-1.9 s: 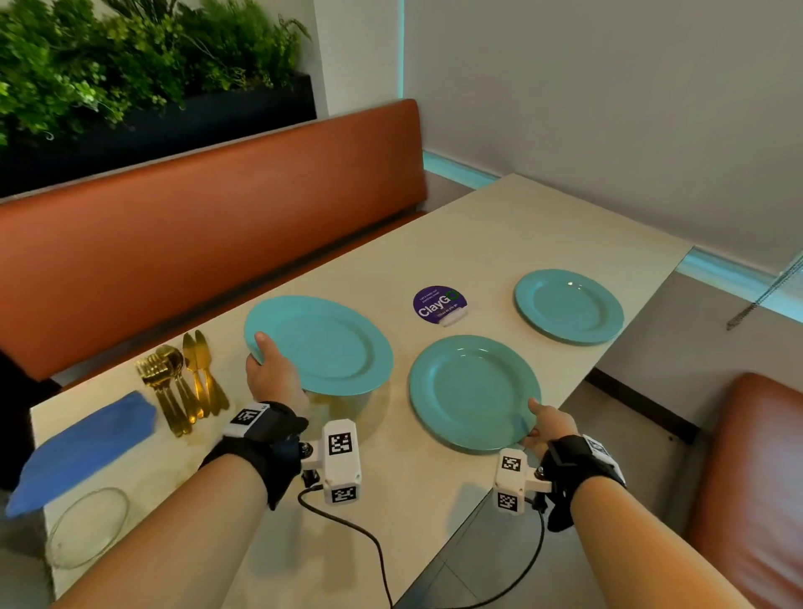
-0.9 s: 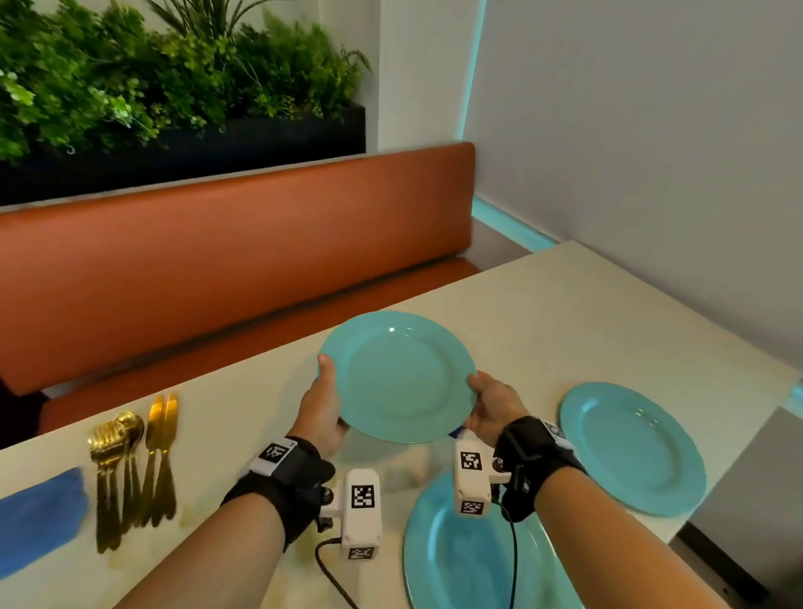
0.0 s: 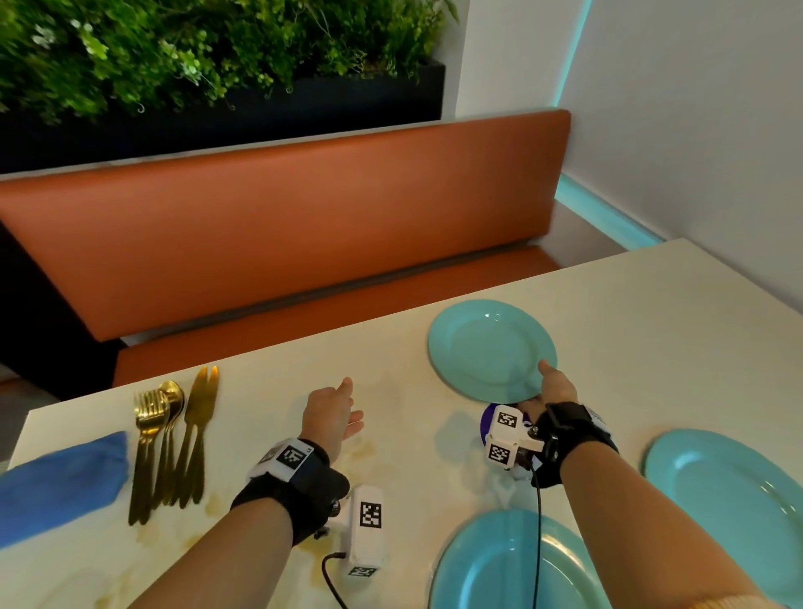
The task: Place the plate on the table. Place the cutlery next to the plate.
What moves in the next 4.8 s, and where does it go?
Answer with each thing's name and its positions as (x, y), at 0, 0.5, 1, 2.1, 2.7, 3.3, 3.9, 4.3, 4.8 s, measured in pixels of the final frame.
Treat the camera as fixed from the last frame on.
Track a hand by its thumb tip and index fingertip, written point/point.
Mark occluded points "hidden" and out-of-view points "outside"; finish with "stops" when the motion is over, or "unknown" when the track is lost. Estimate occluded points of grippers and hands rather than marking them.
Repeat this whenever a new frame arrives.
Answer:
bunch of gold cutlery: (172, 442) (172, 442) (180, 419) (205, 408) (220, 404) (253, 401) (331, 399) (327, 441) (297, 525)
gold knife: hidden hidden hidden hidden hidden hidden (359, 412) (443, 501) outside
left hand: (348, 379)/(345, 389) (273, 410)/(242, 418) (217, 441)/(177, 464) (215, 450)/(193, 445) (212, 441)/(202, 436) (255, 422)/(254, 434) (347, 416)/(356, 417) (349, 456)/(352, 466) (315, 547)/(318, 548)
right hand: (534, 359)/(530, 369) (484, 351)/(494, 356) (455, 384)/(460, 376) (404, 398)/(419, 391) (324, 420)/(330, 415) (299, 429)/(293, 431) (349, 436)/(350, 417) (445, 542)/(438, 525) outside

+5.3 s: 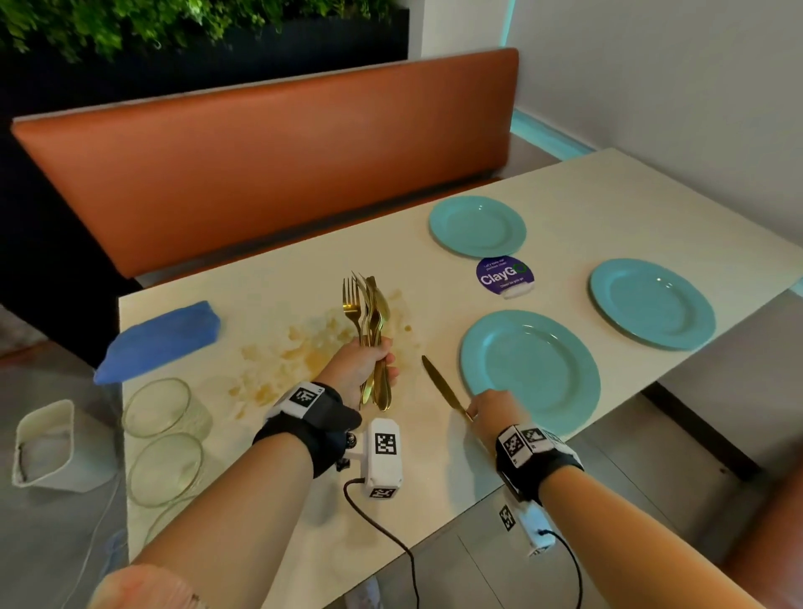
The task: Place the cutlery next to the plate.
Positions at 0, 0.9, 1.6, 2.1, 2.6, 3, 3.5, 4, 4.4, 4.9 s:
bunch of gold cutlery: (371, 339) (359, 353) (385, 317) (424, 264) (466, 242) (483, 247) (493, 258) (499, 262) (509, 259) (504, 256)
gold spoon: hidden hidden hidden hidden (491, 236) (577, 294) (582, 331) stops
left hand: (391, 344)/(393, 347) (378, 358)/(379, 358) (400, 321)/(410, 326) (439, 276)/(438, 282) (474, 249)/(481, 253) (492, 250)/(493, 256) (503, 260)/(504, 265) (510, 263)/(510, 269) (519, 263)/(521, 269) (517, 271)/(521, 268)
right hand: (485, 413)/(475, 411) (480, 402)/(477, 402) (414, 309)/(415, 312) (425, 263)/(434, 276) (489, 245)/(489, 248) (575, 295)/(578, 303) (579, 337)/(585, 338) (584, 329)/(587, 334) (552, 282)/(554, 291) (513, 260)/(520, 270)

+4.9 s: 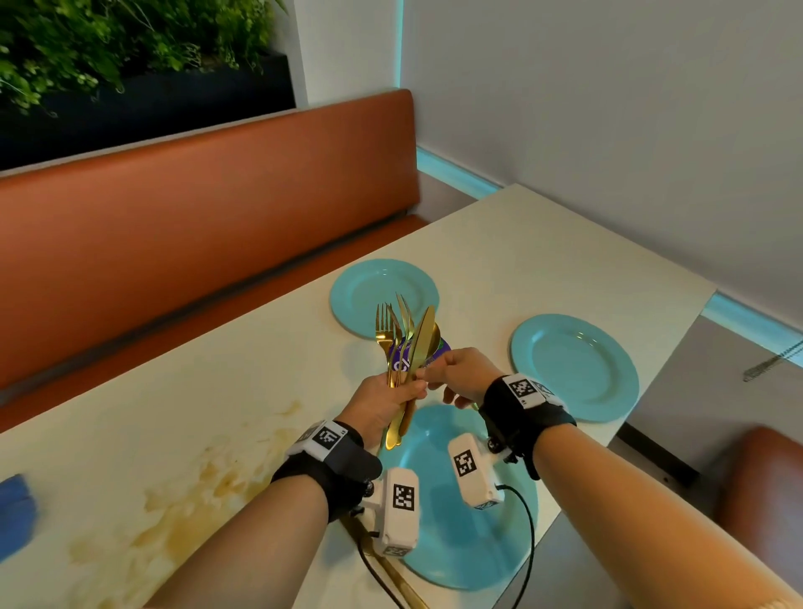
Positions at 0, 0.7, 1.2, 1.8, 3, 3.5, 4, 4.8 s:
bunch of gold cutlery: (404, 367) (436, 345) (470, 305) (478, 305) (476, 329) (448, 344) (423, 355) (418, 360)
gold spoon: hidden (462, 343) (604, 321) (611, 328) (604, 324) stops
gold knife: hidden hidden hidden hidden (489, 329) (547, 361) (517, 400) (520, 397)
left hand: (422, 382)/(425, 381) (453, 350)/(459, 354) (480, 311)/(488, 315) (485, 315)/(496, 315) (484, 338)/(494, 338) (468, 357)/(474, 358) (439, 366)/(449, 368) (433, 371)/(441, 372)
right hand: (415, 369)/(425, 381) (459, 354)/(460, 361) (605, 324)/(609, 333) (617, 327)/(618, 333) (484, 331)/(485, 336) (549, 360)/(547, 372) (530, 394)/(532, 397) (531, 393)/(531, 397)

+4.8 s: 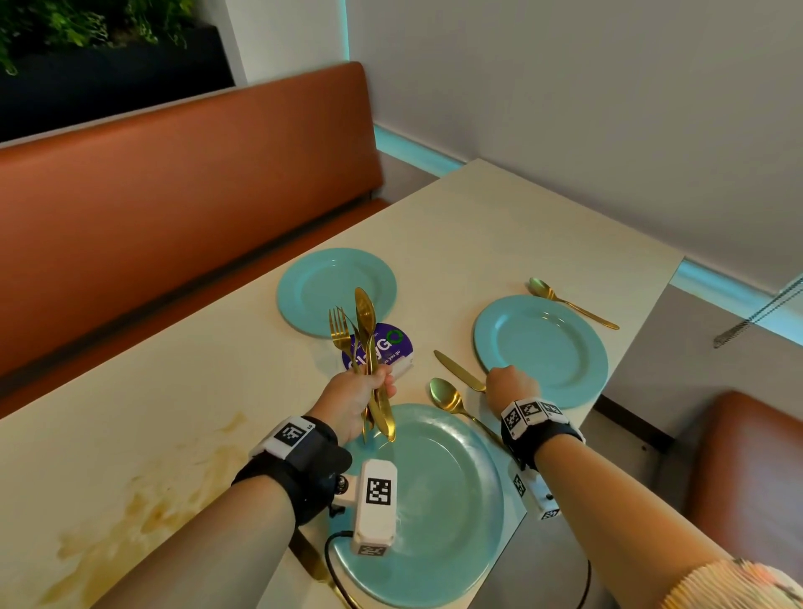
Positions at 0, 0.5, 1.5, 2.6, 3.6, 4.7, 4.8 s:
bunch of gold cutlery: (366, 359) (372, 355) (170, 361) (103, 349) (133, 350) (225, 322) (229, 313)
gold knife: hidden hidden (280, 319) (261, 344) (258, 323) (267, 332) (267, 332)
gold spoon: hidden hidden hidden hidden hidden (249, 330) (270, 321)
left hand: (383, 370)/(392, 370) (391, 365)/(397, 365) (197, 363)/(205, 368) (130, 345)/(141, 348) (157, 349)/(161, 350) (242, 324)/(249, 327) (246, 314)/(250, 317)
right hand: (494, 383)/(496, 387) (417, 357)/(420, 361) (294, 329)/(291, 337) (258, 336)/(264, 339) (265, 310)/(269, 318) (265, 323)/(264, 325) (289, 316)/(288, 321)

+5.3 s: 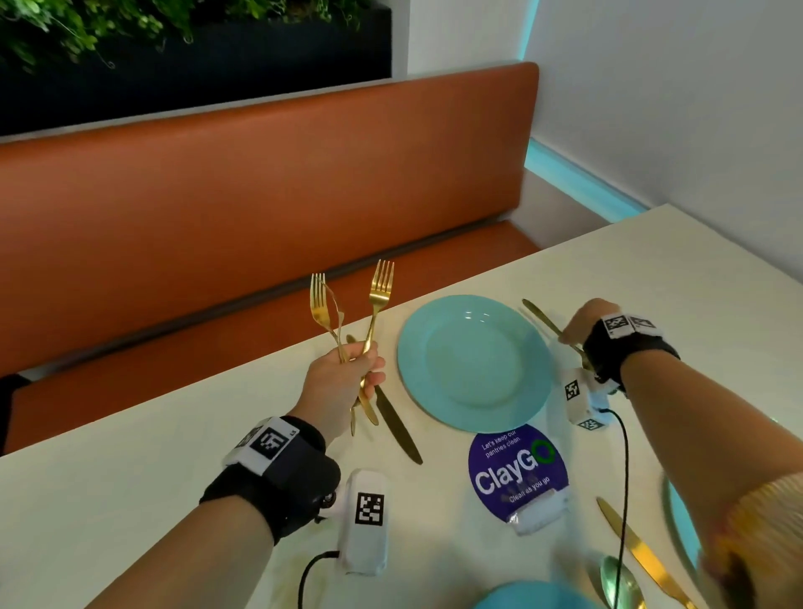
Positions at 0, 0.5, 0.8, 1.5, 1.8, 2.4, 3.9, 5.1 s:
bunch of gold cutlery: (351, 344) (362, 338) (365, 340) (340, 383) (265, 388) (225, 407) (381, 480) hidden
gold spoon: (563, 335) (530, 312) (529, 313) (536, 319) stops
gold fork: hidden hidden hidden (380, 396) (413, 390) (378, 370) (388, 375) (388, 375)
left hand: (374, 344)/(377, 344) (379, 338)/(382, 336) (380, 337)/(386, 337) (361, 381)/(373, 390) (290, 381)/(307, 390) (246, 400)/(264, 406) (377, 470)/(407, 487) (541, 553)/(567, 564)
right hand: (562, 344)/(576, 335) (526, 317)/(542, 313) (517, 311)/(541, 311) (379, 377)/(376, 383) (413, 385)/(417, 391) (370, 353)/(377, 372) (372, 463)/(387, 491) outside

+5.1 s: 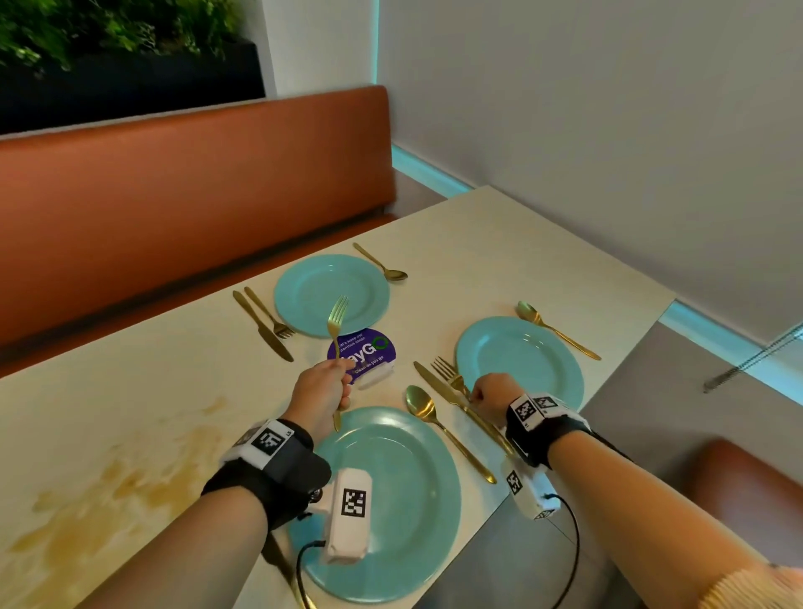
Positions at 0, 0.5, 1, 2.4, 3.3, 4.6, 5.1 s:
gold fork: (338, 358) (341, 363) (338, 365) (348, 372) (351, 376) (360, 420) (311, 584)
left hand: (344, 364)/(357, 365) (349, 365)/(362, 368) (342, 367)/(354, 370) (351, 374)/(367, 377) (354, 379)/(369, 381) (367, 425)/(387, 412) (217, 583)/(235, 581)
right hand: (476, 396)/(478, 405) (476, 394)/(482, 398) (467, 385)/(472, 392) (482, 392)/(486, 397) (481, 407)/(483, 409) (370, 450)/(370, 453) outside/(330, 606)

